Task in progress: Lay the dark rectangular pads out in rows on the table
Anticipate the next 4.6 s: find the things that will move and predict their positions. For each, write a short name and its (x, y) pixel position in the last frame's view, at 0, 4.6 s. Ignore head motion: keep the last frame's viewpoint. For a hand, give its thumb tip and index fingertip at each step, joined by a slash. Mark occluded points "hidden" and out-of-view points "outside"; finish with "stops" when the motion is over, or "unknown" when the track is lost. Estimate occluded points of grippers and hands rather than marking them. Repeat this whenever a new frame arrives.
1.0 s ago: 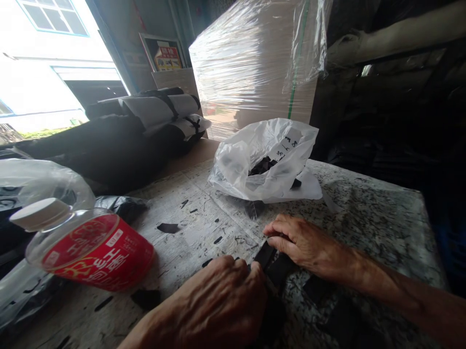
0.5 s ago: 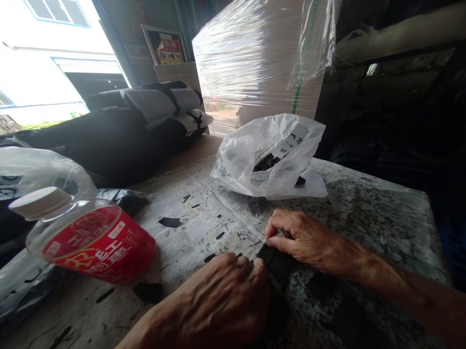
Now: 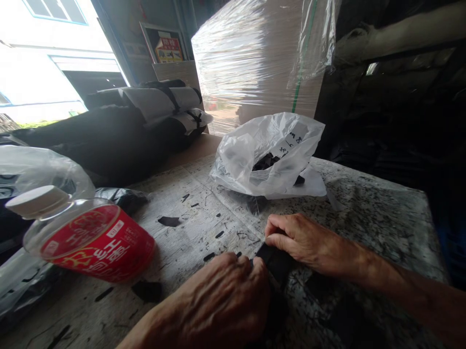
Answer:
dark rectangular pad: (266, 253) (256, 275)
left hand: (259, 293)/(255, 298) (240, 312)/(255, 286)
right hand: (269, 236)/(271, 246) (261, 279)/(254, 264)

